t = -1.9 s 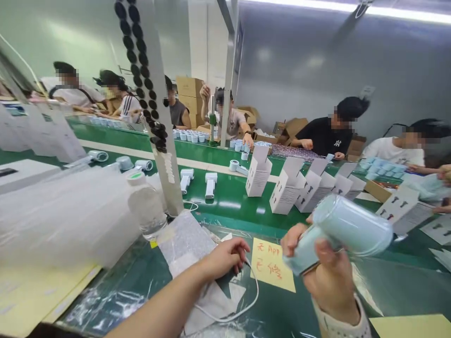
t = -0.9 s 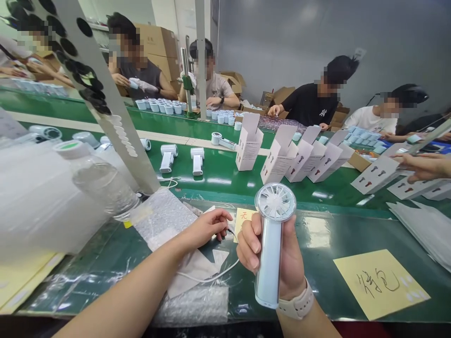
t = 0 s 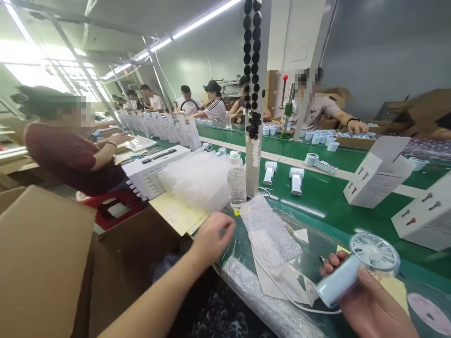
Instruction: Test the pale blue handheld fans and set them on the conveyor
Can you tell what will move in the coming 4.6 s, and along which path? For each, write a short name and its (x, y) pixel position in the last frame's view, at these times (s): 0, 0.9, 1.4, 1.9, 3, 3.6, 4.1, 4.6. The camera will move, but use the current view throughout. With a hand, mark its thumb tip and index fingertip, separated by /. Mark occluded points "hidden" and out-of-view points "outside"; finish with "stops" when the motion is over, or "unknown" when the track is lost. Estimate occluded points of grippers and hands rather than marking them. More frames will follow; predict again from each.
pale blue handheld fan: (356, 269) (346, 270) (334, 266) (334, 267) (288, 254) (337, 267) hidden hidden
bubble wrap bag: (269, 231) (269, 231) (269, 231) (269, 231) (254, 214) (309, 219) (237, 243) (193, 258)
left hand: (230, 227)/(231, 232) (306, 272)/(299, 276) (319, 267)/(303, 257) (277, 249)/(273, 248) (279, 228)/(287, 212) (306, 240)/(336, 217) unknown
right hand: (355, 264)/(341, 252) (379, 269)/(335, 258) (341, 273)/(325, 256) (325, 257)/(319, 259) (295, 279)/(288, 249) outside/(311, 264) (356, 302)/(316, 273) (328, 291)/(306, 274)

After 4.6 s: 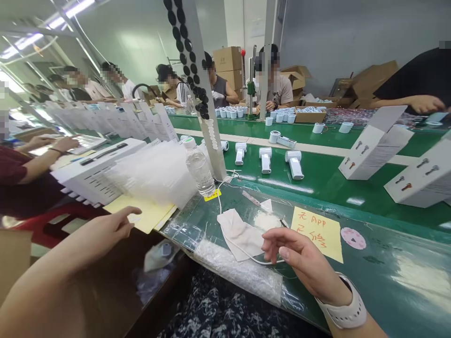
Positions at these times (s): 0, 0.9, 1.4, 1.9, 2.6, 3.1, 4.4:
pale blue handheld fan: (294, 163) (294, 163) (280, 161) (261, 188) (257, 162) (258, 161) (262, 156)
pale blue handheld fan: (266, 159) (266, 159) (266, 164) (248, 188) (246, 169) (250, 172) (251, 173)
white charging cable: (252, 258) (252, 258) (252, 258) (252, 258) (263, 241) (254, 228) (256, 235)
left hand: (138, 216)/(147, 214) (274, 198)/(279, 194) (288, 208)/(288, 199) (273, 174)/(279, 180) (235, 159)/(258, 169) (236, 165)/(260, 178) (236, 170)/(262, 183)
right hand: (277, 248)/(263, 239) (304, 190)/(302, 187) (275, 176)/(283, 178) unknown

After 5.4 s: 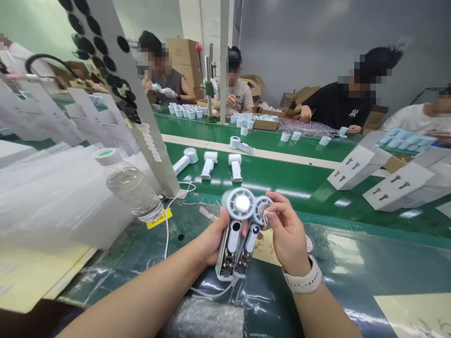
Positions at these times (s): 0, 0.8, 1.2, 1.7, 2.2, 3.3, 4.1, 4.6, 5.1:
pale blue handheld fan: (253, 234) (242, 220) (263, 204) (262, 210) (262, 211) stops
pale blue handheld fan: (234, 231) (215, 224) (220, 212) (226, 201) (230, 204) stops
white wiping cloth: (268, 216) (256, 232) (162, 251) stops
left hand: (221, 206)/(242, 235) (200, 204)/(228, 229) unknown
right hand: (269, 209)/(267, 211) (268, 202)/(251, 210) (249, 226)/(249, 206) (256, 220)/(255, 208) (258, 216)/(254, 213) (258, 213)/(254, 211) (259, 212)/(257, 212) stops

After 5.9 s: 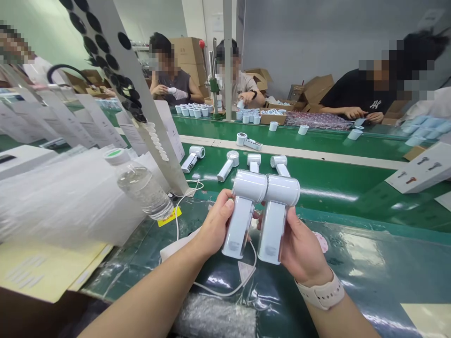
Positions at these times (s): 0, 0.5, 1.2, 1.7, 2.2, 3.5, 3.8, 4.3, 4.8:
pale blue handheld fan: (276, 215) (275, 219) (277, 218) (286, 222) (282, 215) (359, 237) (308, 225) (275, 234) (254, 248)
pale blue handheld fan: (243, 210) (240, 214) (236, 212) (243, 209) (250, 210) (189, 205) (215, 203) (232, 225) (245, 230)
left hand: (236, 199)/(238, 202) (245, 220)/(251, 216) (232, 203)/(245, 208) (240, 210)/(248, 202) (244, 215)/(248, 195) (230, 208)/(219, 201) (237, 210)/(233, 196) (209, 193)/(252, 210) (229, 199)/(257, 212)
right hand: (289, 201)/(267, 203) (287, 204)/(271, 209) (279, 230)/(272, 212) (294, 213)/(280, 212) (293, 205)/(286, 194) (319, 229)/(317, 217) (327, 212)/(294, 207) (283, 215)/(272, 213) (260, 219)/(257, 201)

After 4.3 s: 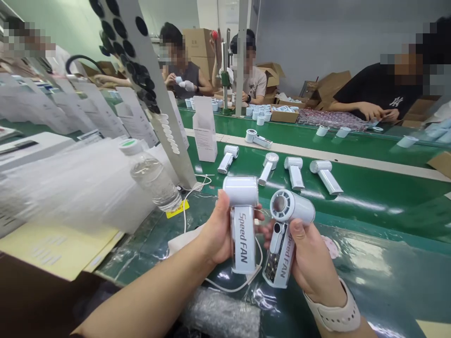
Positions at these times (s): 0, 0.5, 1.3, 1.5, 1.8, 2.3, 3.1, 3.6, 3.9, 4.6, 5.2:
pale blue handheld fan: (285, 235) (262, 247) (432, 244) outside outside hidden hidden hidden hidden hidden hidden
pale blue handheld fan: (242, 222) (253, 228) (408, 229) outside outside hidden hidden hidden hidden hidden hidden
pale blue handheld fan: (326, 176) (326, 176) (326, 176) (326, 176) (335, 172) (327, 173) (244, 183) (235, 185) stops
pale blue handheld fan: (294, 172) (294, 172) (294, 172) (294, 172) (294, 172) (314, 171) (229, 189) (219, 190) (220, 192) (211, 190) (216, 192)
white charging cable: (240, 288) (240, 288) (240, 288) (240, 288) (240, 288) (240, 288) (236, 292) (234, 298) (228, 300) (234, 295) (235, 294)
left hand: (219, 188)/(262, 208) (238, 195)/(266, 211) (235, 185)/(245, 184) (238, 185)/(252, 185) (240, 186)/(249, 188) (254, 196)/(263, 204) (218, 176)/(241, 182) (195, 178)/(229, 191) (197, 184)/(231, 196) (184, 177)/(223, 192) (189, 186)/(229, 193)
right hand: (293, 216)/(281, 212) (269, 218)/(265, 199) (417, 246)/(434, 232) outside (339, 188)/(345, 185) (316, 179)/(318, 185) (242, 231)/(236, 224) (238, 232)/(237, 243) (241, 226)/(237, 245) (245, 225)/(245, 244) (247, 222)/(243, 237)

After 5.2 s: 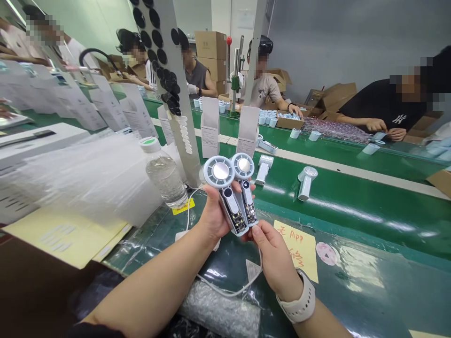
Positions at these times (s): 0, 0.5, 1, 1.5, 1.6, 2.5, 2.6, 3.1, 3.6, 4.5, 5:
pale blue handheld fan: (246, 187) (246, 188) (259, 207) (278, 242) (280, 242) (264, 224) (257, 218) (232, 206) (214, 220) (256, 200) (310, 215)
pale blue handheld fan: (227, 193) (229, 193) (234, 207) (269, 230) (270, 232) (225, 222) (217, 217) (204, 206) (205, 212) (240, 197) (271, 204)
pale blue handheld fan: (307, 182) (307, 182) (307, 182) (307, 182) (307, 182) (307, 182) (318, 184) (289, 169) (274, 205) (270, 197) (270, 197)
pale blue handheld fan: (264, 169) (264, 169) (264, 169) (264, 169) (264, 169) (264, 169) (264, 169) (272, 165) (255, 190) (212, 255) (212, 255)
white charging cable: (242, 291) (243, 292) (240, 326) (252, 317) (253, 318) (238, 318) (239, 314) (245, 282) (253, 299) (262, 289) (255, 288)
white wiping cloth: (183, 237) (183, 237) (221, 253) (293, 213) (294, 214) (191, 221) stops
left hand: (206, 186)/(240, 195) (208, 182)/(239, 192) (213, 187)/(247, 210) (251, 205)/(267, 239) (252, 207)/(267, 241) (217, 195)/(248, 228) (218, 191)/(248, 222) (219, 185)/(246, 209) (227, 183)/(251, 199) (231, 189)/(253, 189) (258, 201)/(264, 208)
right hand: (254, 223)/(248, 238) (260, 221)/(249, 233) (244, 226)/(238, 223) (283, 212)/(278, 196) (281, 215)/(274, 199) (290, 202)/(290, 192) (305, 199)/(304, 191) (274, 183)/(280, 179) (267, 228)/(268, 217) (274, 227)/(266, 232) (283, 229)/(285, 213)

